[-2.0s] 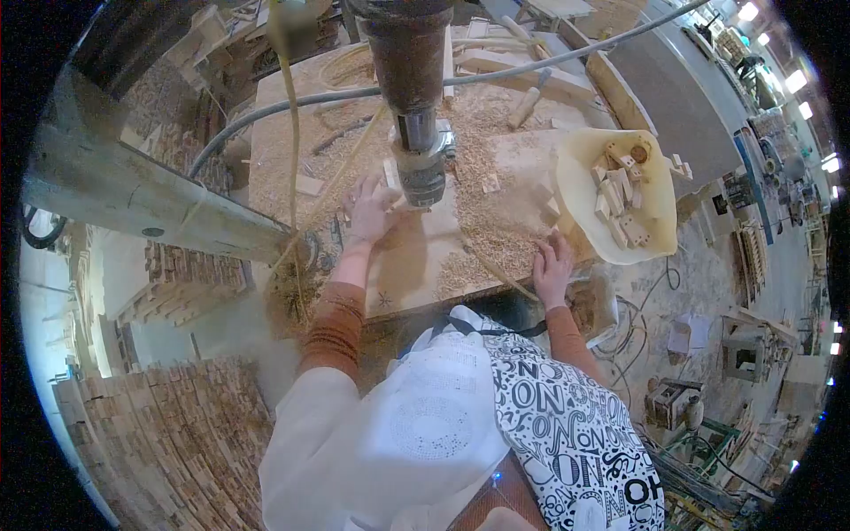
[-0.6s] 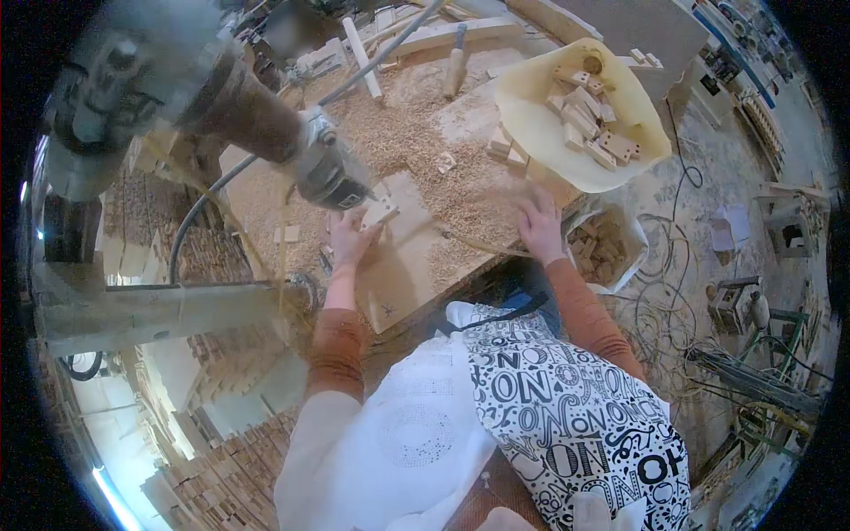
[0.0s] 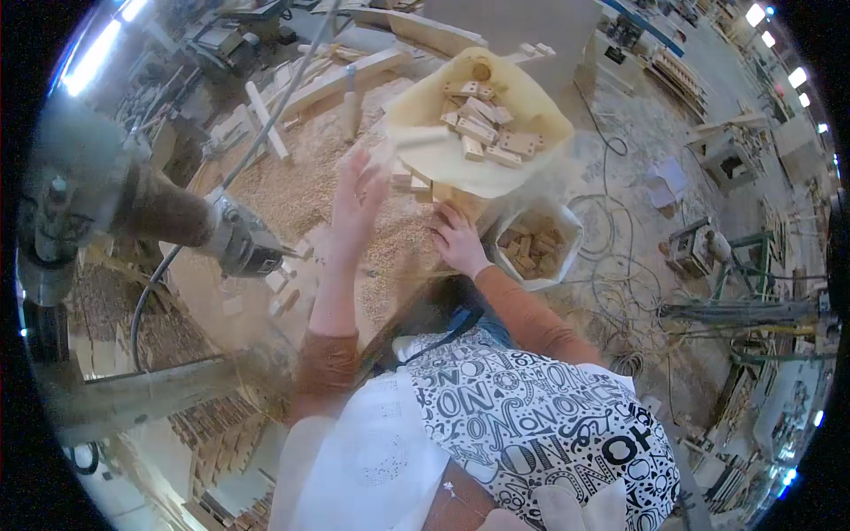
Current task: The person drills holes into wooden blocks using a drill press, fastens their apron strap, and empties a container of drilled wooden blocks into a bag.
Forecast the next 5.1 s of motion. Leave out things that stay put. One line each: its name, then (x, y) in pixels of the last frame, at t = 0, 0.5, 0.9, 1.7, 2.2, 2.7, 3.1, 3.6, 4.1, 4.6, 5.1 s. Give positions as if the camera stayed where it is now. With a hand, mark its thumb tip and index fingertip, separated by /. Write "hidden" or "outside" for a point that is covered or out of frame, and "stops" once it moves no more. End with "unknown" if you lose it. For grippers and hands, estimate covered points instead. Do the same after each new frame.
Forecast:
yellow plastic container: (478, 123) (478, 123) (476, 122) (554, 161) (579, 173) (481, 131) stops
small wooden block: (369, 190) (449, 96) (449, 96) hidden hidden hidden hidden hidden hidden hidden hidden
small wooden block: (400, 174) (400, 174) (400, 174) (402, 167) (369, 182) (370, 184) (370, 182) (387, 286) (309, 268) stops
small wooden block: (421, 183) (421, 183) (421, 183) (418, 163) (392, 184) (376, 183) stops
small wooden block: (442, 192) (442, 192) (442, 192) (425, 196) (416, 198) (410, 208) stops
left hand: (382, 179)/(365, 153) (398, 283)/(393, 267) (402, 250)/(398, 235) (458, 186)/(450, 159) (421, 205)/(410, 180) (370, 202)/(356, 187) (398, 203)/(371, 184) (376, 302)/(384, 282) (307, 278)/(288, 269) (313, 273)/(294, 260) (304, 281)/(281, 266)
right hand: (434, 235)/(429, 223) (513, 252)/(520, 238) (515, 167)/(532, 160) (610, 252)/(608, 231) (627, 268)/(637, 247) (516, 195)/(532, 176) (521, 187)/(533, 175) (504, 228)/(497, 214) (497, 235)/(491, 224) (510, 244)/(503, 234) (498, 245)/(492, 234)

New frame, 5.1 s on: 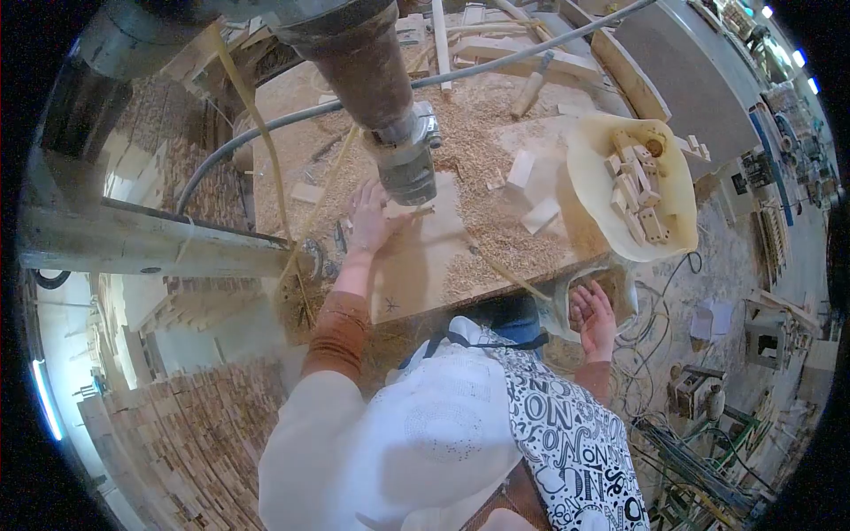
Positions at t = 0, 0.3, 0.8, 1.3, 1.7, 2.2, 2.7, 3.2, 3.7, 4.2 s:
left hand: (405, 216)/(391, 188) (407, 219)/(399, 198) (406, 217)/(400, 196) (407, 216)/(399, 200) (405, 217)/(397, 201) (407, 217)/(400, 195) (412, 220)/(407, 199) (428, 240)/(436, 220) (420, 218)/(413, 201) (418, 217)/(408, 193)
right hand: (595, 296)/(592, 283) (588, 286)/(585, 272) (585, 283)/(583, 270) (585, 279)/(583, 266) (583, 281)/(582, 266) (586, 286)/(585, 272) (585, 287)/(584, 275) stops

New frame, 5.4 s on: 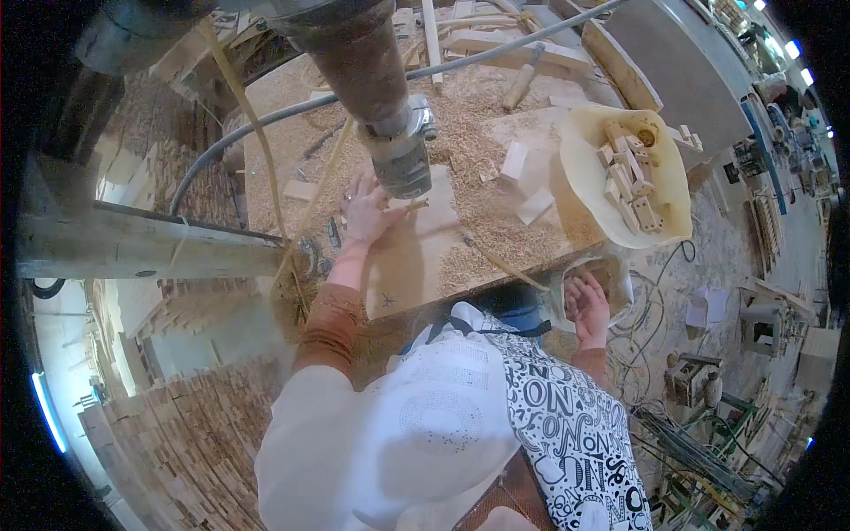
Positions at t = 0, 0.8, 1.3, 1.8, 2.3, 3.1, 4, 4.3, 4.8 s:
small wooden block: (406, 202) (403, 205) (404, 207) (406, 207) (404, 206) (637, 173) stops
small wooden block: (514, 161) (514, 161) (514, 161) (514, 161) (514, 161) (521, 156) (478, 245) (402, 228) (409, 200)
left hand: (400, 214)/(393, 188) (402, 210)/(391, 190) (403, 210)/(391, 195) (401, 210)/(391, 196) (403, 213)/(392, 193) (544, 158)/(526, 124) (472, 260)/(477, 233) (415, 244)/(407, 219) (406, 212)/(399, 195)
right hand: (588, 285)/(585, 273) (566, 325)/(565, 319) (554, 334)/(553, 328) (551, 335)/(549, 331) (545, 328)/(545, 323) (541, 334)/(539, 329) (564, 270)/(571, 258) (546, 259)/(560, 236) (547, 260)/(561, 237)

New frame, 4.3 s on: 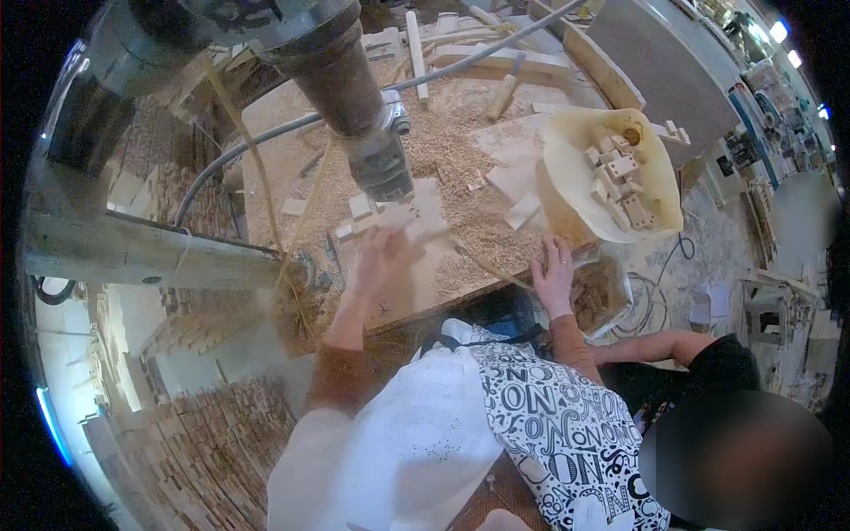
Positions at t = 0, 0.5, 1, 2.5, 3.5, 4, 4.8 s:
small wooden block: (394, 239) (401, 213) (400, 211) (398, 215) (400, 215) (400, 213) (417, 234)
left hand: (406, 253)/(397, 229) (398, 224)/(391, 208) (394, 223)/(384, 206) (391, 223)/(381, 207) (390, 221)/(383, 206) (393, 222)/(384, 206) (408, 233)/(406, 231)

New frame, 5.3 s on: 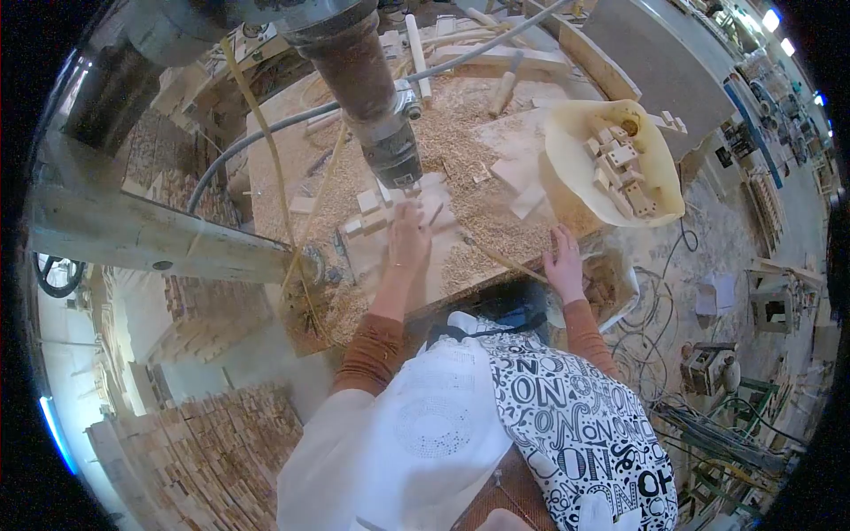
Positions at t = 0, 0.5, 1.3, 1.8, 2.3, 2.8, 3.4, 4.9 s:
small wooden block: (430, 212) (408, 206) (402, 209) (402, 209) (402, 210) (401, 210) (399, 210) hidden
left hand: (431, 223)/(422, 207) (409, 213)/(398, 200) (398, 219)/(388, 201) (399, 217)/(388, 202) (399, 214)/(387, 202) (399, 215)/(387, 203) (400, 218)/(388, 199) (522, 180)/(521, 166)

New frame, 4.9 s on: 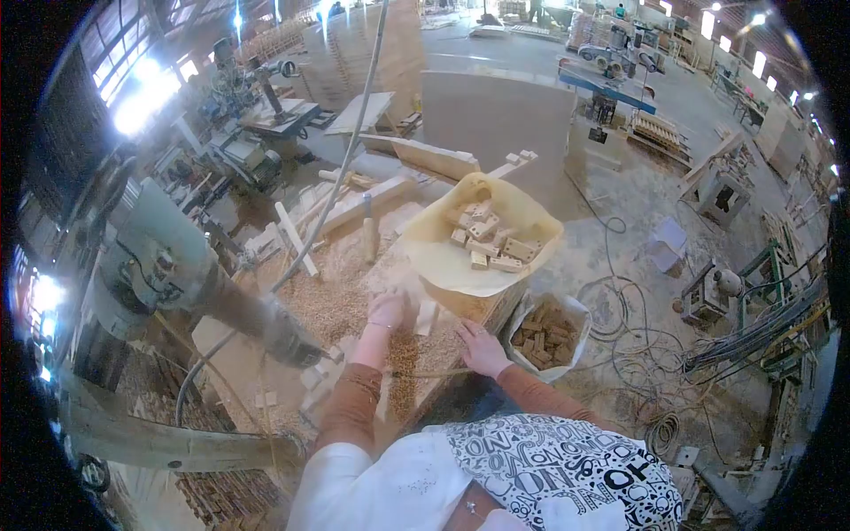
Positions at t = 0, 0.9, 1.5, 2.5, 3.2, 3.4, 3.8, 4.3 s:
small wooden block: (402, 299) (329, 376) (338, 371) (330, 377) (336, 374) stops
left hand: (409, 304)/(405, 293) (343, 383)/(330, 375) (340, 380)/(325, 369) stops

